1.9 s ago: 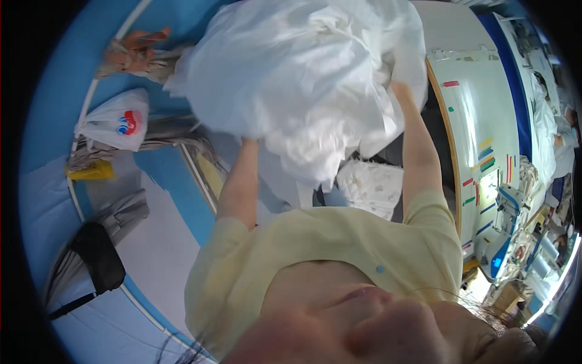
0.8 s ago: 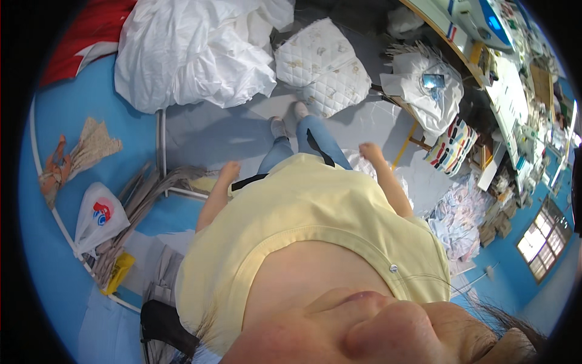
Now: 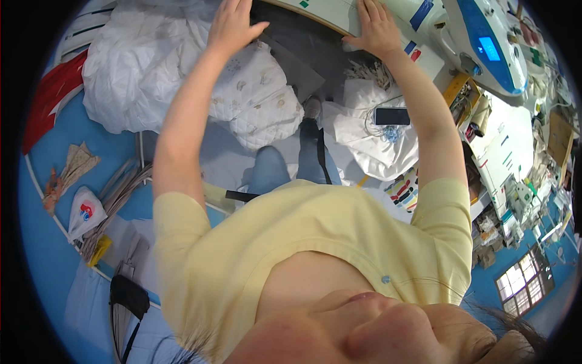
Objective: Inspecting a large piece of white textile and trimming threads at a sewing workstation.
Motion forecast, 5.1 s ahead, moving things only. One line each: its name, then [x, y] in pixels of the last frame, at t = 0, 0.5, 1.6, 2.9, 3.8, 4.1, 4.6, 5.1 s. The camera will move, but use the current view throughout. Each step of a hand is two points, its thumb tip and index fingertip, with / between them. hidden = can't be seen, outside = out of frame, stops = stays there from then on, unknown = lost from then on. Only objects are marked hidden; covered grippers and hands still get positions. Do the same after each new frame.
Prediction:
large white textile piece: hidden hidden hidden hidden [126, 81] [116, 78] [105, 61] [122, 58]
left hand: [265, 21]/outside [284, 1]/outside [278, 1]/outside [225, 24]/[227, 14] [118, 88]/[113, 91] [95, 85]/[98, 85] unknown
right hand: [351, 39]/outside [353, 37]/[362, 3] [352, 47]/[358, 12] [320, 22]/[324, 0] outside outside [148, 48]/[138, 30] [179, 4]/[180, 5]

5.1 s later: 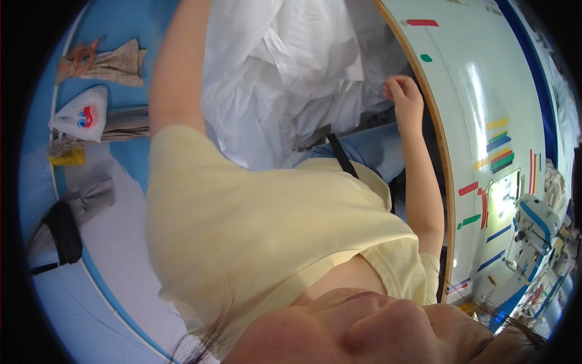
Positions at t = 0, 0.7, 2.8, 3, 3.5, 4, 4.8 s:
large white textile piece: [277, 36] [270, 44] [361, 51] [359, 53] [350, 57] [349, 65] [337, 57]
left hand: outside [298, 81]/[296, 82] [307, 80]/[316, 72] [309, 83]/[317, 76] [309, 87]/[312, 77] [278, 78]/[280, 82] [261, 71]/[263, 67]
right hand: [392, 81]/[389, 81] [387, 137]/[384, 136] [451, 89]/[463, 78] [392, 85]/[396, 65] [387, 81]/[389, 75] [415, 69]/[411, 79] [428, 90]/[432, 84]

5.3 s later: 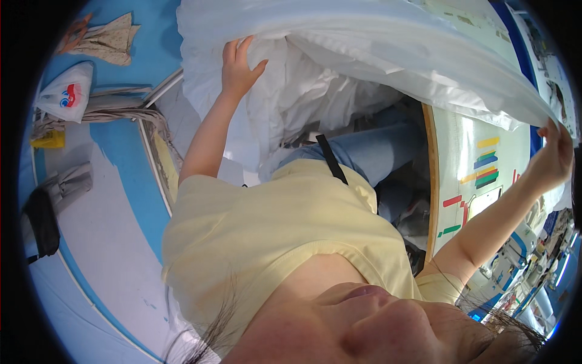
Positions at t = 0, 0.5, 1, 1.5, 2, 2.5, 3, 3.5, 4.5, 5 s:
large white textile piece: [373, 50] [414, 50] [414, 52] [458, 78] [395, 45] [388, 75] [404, 96] [414, 101] [412, 115] [419, 137]
left hand: [261, 53]/[250, 38] outside unknown

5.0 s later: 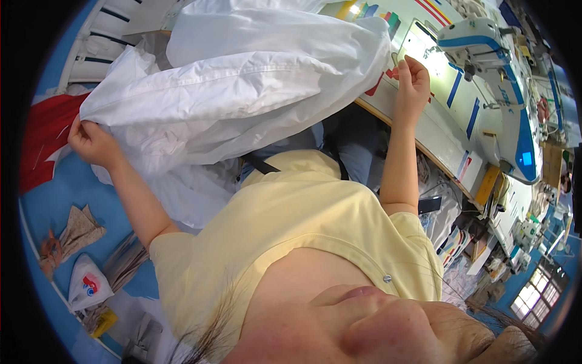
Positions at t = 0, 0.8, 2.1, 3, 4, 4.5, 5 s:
large white textile piece: [255, 86] [281, 73] [259, 80] [197, 92] [363, 124] [298, 97] [202, 129]
left hand: [84, 117]/[82, 116] [222, 81]/[217, 60] [142, 62]/[143, 62] unknown
right hand: [399, 62]/[404, 57] [381, 32]/[383, 30] [351, 54]/[364, 55] [345, 111]/[327, 100] [519, 217]/[523, 222] [406, 80]/[429, 70] [244, 133]/[231, 122]

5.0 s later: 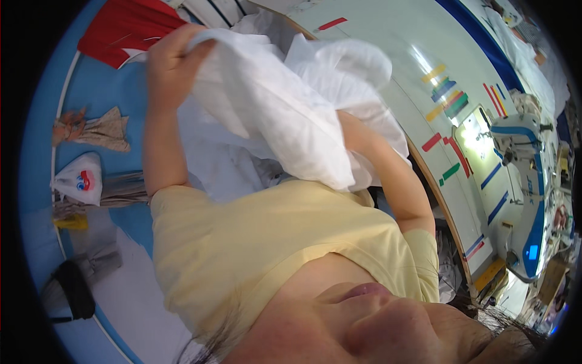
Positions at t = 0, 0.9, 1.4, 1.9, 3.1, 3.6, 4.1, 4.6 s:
large white textile piece: [296, 105] [373, 155] [349, 153] [411, 173] [369, 93] [392, 84] [380, 49] [385, 73]
left hand: [215, 41]/[210, 32] [302, 89]/[303, 78] [243, 40]/[245, 32] unknown
right hand: [318, 131]/[311, 117] [466, 244]/[473, 234] [506, 243]/[509, 241] [505, 265]/[507, 260] [447, 113]/[448, 117] [448, 124]/[450, 127] [431, 132]/[435, 135] [437, 127]/[438, 127]

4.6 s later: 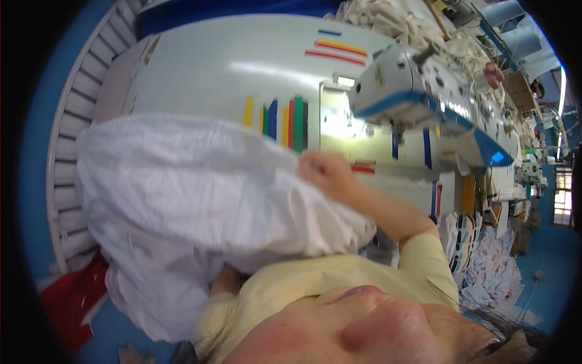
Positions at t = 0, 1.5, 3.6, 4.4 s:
large white textile piece: [214, 187] [212, 184] [248, 267] [227, 264]
left hand: [235, 215]/[231, 214] [187, 164]/[187, 154] [181, 243]/[174, 229] unknown
right hand: [301, 172]/[302, 168] [304, 181]/[300, 176] [444, 218]/[446, 209] [418, 243]/[420, 234]

